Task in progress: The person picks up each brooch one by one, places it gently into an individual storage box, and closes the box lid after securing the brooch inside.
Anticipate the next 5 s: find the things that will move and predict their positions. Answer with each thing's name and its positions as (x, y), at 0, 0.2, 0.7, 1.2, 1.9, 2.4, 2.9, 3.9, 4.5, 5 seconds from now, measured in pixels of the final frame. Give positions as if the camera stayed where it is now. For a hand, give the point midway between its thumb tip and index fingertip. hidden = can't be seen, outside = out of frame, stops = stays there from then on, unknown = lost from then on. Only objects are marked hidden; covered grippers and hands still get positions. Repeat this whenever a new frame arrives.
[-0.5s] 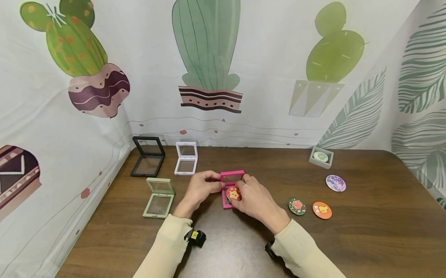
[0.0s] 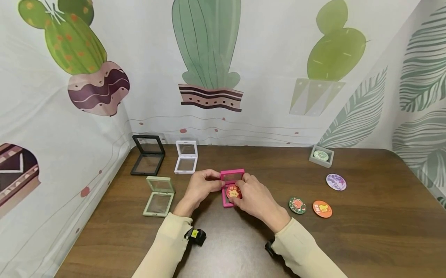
left hand: (219, 181) (219, 181) (219, 181) (219, 181) (219, 181) (218, 180) (223, 189) (222, 194) unknown
right hand: (229, 193) (229, 193) (229, 195) (237, 180) (236, 176) (237, 185) (236, 190) stops

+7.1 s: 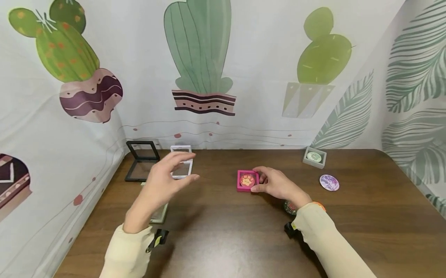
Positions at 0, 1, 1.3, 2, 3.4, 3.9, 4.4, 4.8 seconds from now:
pink display box: (247, 181) (266, 170) (268, 168) (273, 164) (277, 159) stops
red and yellow brooch: (247, 181) (265, 169) (268, 167) (273, 164) (277, 159) stops
olive green display box: (157, 204) (157, 204) (157, 204) (155, 203) (173, 201) (180, 198) (189, 195) (198, 191)
left hand: (192, 166) (149, 174) (146, 181) (145, 190) (164, 192) (171, 190) (180, 187) (187, 182)
right hand: (247, 179) (265, 168) (268, 166) (273, 163) (277, 158) (279, 156) (279, 166) (278, 184)

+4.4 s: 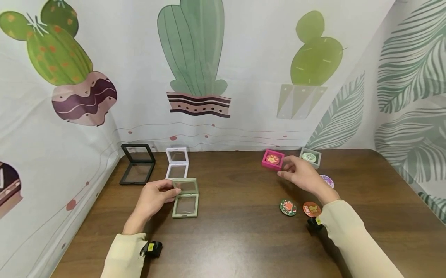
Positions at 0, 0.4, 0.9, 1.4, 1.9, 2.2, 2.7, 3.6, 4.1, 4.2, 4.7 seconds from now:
olive green display box: (185, 197) (194, 193) (204, 189) (211, 187) (217, 186) stops
dark green floral brooch: (288, 208) (288, 208) (288, 208) (287, 207) (287, 206) (286, 206) (286, 205) (285, 204) (269, 195) (265, 193) (251, 190)
left hand: (175, 189) (183, 185) (193, 181) (200, 180) (206, 178) (208, 179) (207, 179) (206, 194) stops
right hand: (275, 166) (273, 185) (279, 204) (281, 210) (281, 208) (281, 208) (281, 208) (279, 207) (265, 197) (261, 195) (247, 192)

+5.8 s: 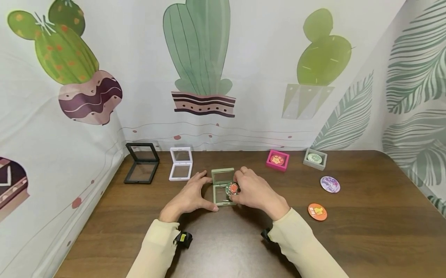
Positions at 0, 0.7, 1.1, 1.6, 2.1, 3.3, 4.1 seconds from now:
dark green floral brooch: (233, 188) (226, 190) stops
right hand: (229, 190) (222, 191) (221, 192) (220, 193) (223, 182) (228, 174) (229, 188)

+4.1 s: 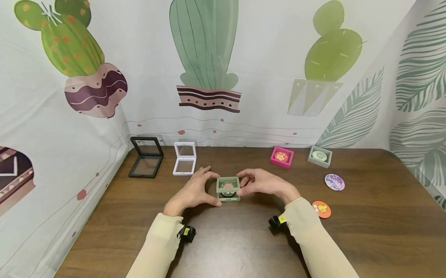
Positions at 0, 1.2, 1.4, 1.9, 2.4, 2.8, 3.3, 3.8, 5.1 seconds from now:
olive green display box: (228, 188) (228, 190) (228, 189) (228, 189) (228, 189) (228, 189) (232, 181) (240, 169) (250, 157)
dark green floral brooch: (228, 188) (227, 188) (227, 188) (227, 188) (228, 188) (227, 188) (232, 180) (240, 168) (250, 157)
right hand: (233, 184) (232, 189) (232, 190) (232, 190) (228, 188) (228, 188) (232, 180) (240, 169) (249, 158)

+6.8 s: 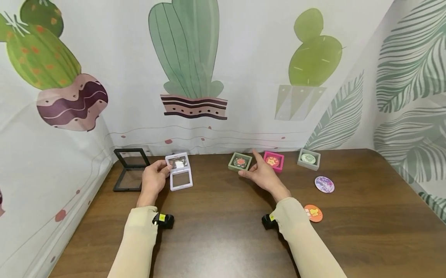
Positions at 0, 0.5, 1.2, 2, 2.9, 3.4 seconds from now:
white display box: (180, 171) (181, 173) (185, 174) (189, 178) (192, 178) (194, 179)
left hand: (166, 164) (168, 165) (172, 168) (177, 173) (182, 188) (184, 189)
right hand: (242, 160) (238, 164) (243, 167) (263, 171) (273, 174) (276, 179)

